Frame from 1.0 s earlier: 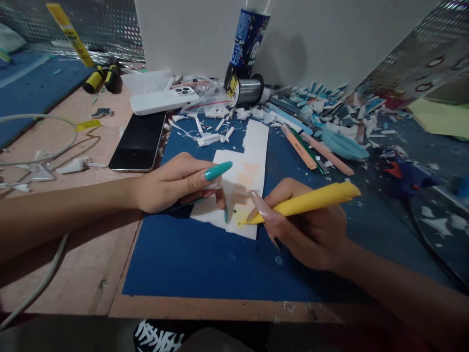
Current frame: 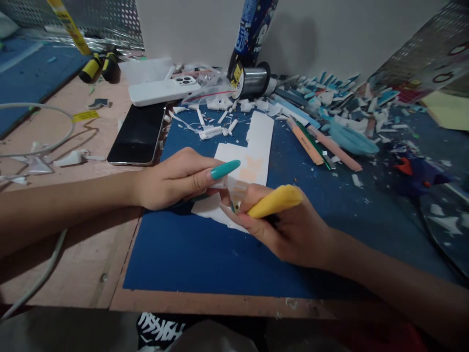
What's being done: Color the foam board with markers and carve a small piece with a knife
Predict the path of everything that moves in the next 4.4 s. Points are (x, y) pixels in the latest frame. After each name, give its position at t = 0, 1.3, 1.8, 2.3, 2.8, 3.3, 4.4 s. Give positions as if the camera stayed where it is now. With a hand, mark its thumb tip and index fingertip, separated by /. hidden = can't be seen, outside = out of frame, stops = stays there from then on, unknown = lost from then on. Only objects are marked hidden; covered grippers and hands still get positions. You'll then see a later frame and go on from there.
yellow marker: (271, 203) (300, 195) (299, 192) (298, 194) (298, 191) (298, 193) (300, 190)
right hand: (237, 214)/(253, 227) (261, 199)/(272, 213) (262, 198)/(274, 212) (259, 200)/(272, 213) (264, 195)/(275, 208) (263, 199)/(273, 211) (266, 191)/(283, 207)

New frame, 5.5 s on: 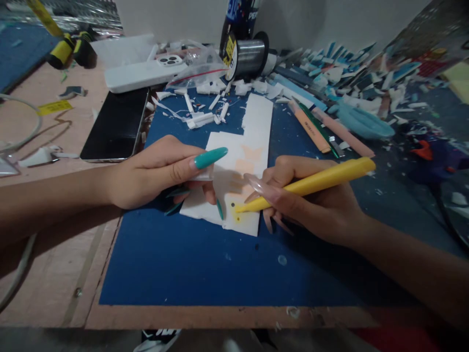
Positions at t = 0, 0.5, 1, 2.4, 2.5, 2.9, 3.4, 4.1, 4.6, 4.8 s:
yellow marker: (308, 185) (307, 183) (305, 184) (297, 182) (298, 180) (296, 182) (297, 185) (299, 181) (298, 185) (300, 184)
right hand: (262, 190)/(286, 212) (265, 187)/(286, 209) (257, 187)/(278, 207) (254, 185)/(274, 201) (256, 185)/(275, 200) (254, 186)/(271, 200) (255, 187)/(273, 206) (256, 186)/(275, 201) (256, 190)/(269, 207) (256, 189)/(274, 208)

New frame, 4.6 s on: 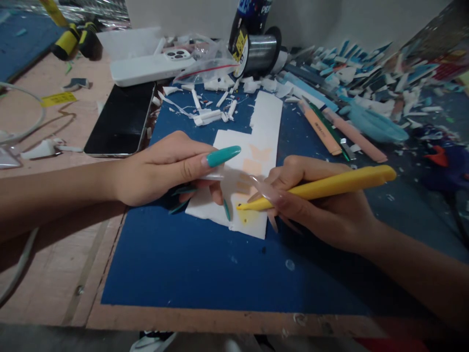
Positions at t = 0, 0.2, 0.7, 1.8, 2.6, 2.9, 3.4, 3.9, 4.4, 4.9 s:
yellow marker: (317, 189) (319, 188) (318, 185) (320, 183) (323, 185) (328, 185) (326, 186) (345, 181) (340, 200) (333, 205)
right hand: (269, 192)/(283, 211) (269, 191)/(288, 212) (271, 190)/(286, 206) (269, 187)/(288, 205) (271, 183)/(289, 209) (273, 184)/(292, 210) (272, 188)/(295, 214) (287, 182)/(312, 203) (282, 206)/(301, 226) (274, 218)/(298, 229)

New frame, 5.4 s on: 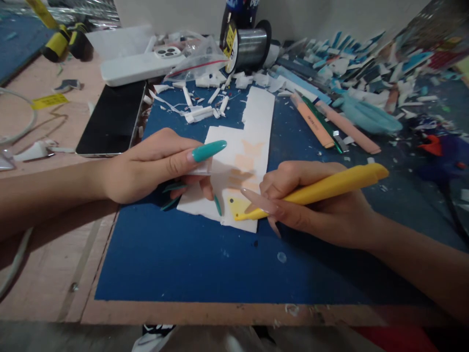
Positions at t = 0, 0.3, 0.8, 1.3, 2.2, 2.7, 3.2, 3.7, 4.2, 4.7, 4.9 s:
yellow marker: (315, 193) (315, 193) (320, 185) (318, 191) (324, 188) (330, 179) (333, 180) (337, 177) (322, 177) stops
right hand: (261, 208)/(285, 217) (257, 206)/(281, 217) (268, 194)/(295, 210) (260, 210)/(288, 215) (268, 200)/(294, 212) (272, 190)/(298, 205) (275, 187)/(305, 208) (275, 184)/(306, 206) (269, 182)/(298, 197) (270, 181)/(297, 199) (270, 184)/(300, 201)

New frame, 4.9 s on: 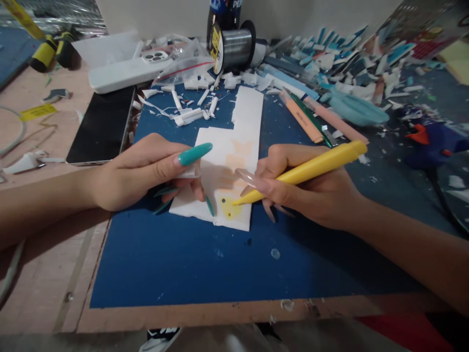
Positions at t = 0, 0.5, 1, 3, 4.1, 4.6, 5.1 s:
yellow marker: (302, 173) (312, 170) (313, 171) (299, 172) (292, 173) (291, 173) (290, 169)
right hand: (256, 183)/(286, 198) (260, 177)/(295, 196) (262, 178)/(303, 197) (252, 180)/(277, 193) (247, 183)/(272, 195) (248, 184)/(273, 196) (246, 184)/(271, 189)

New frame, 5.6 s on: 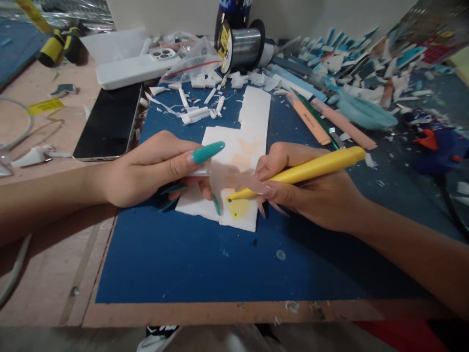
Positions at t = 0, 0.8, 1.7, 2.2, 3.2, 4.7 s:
yellow marker: (299, 173) (320, 170) (358, 140) (325, 177) (267, 159) (302, 161)
left hand: (211, 159)/(206, 193) (208, 156)/(206, 192) (208, 152)/(198, 167) (212, 145)/(198, 173) (212, 139)/(198, 172) (214, 158)/(204, 176)
right hand: (257, 187)/(269, 188) (263, 177)/(301, 194) (359, 115)/(319, 145) (288, 167)/(289, 199) (228, 155)/(267, 179) (265, 146)/(285, 186)

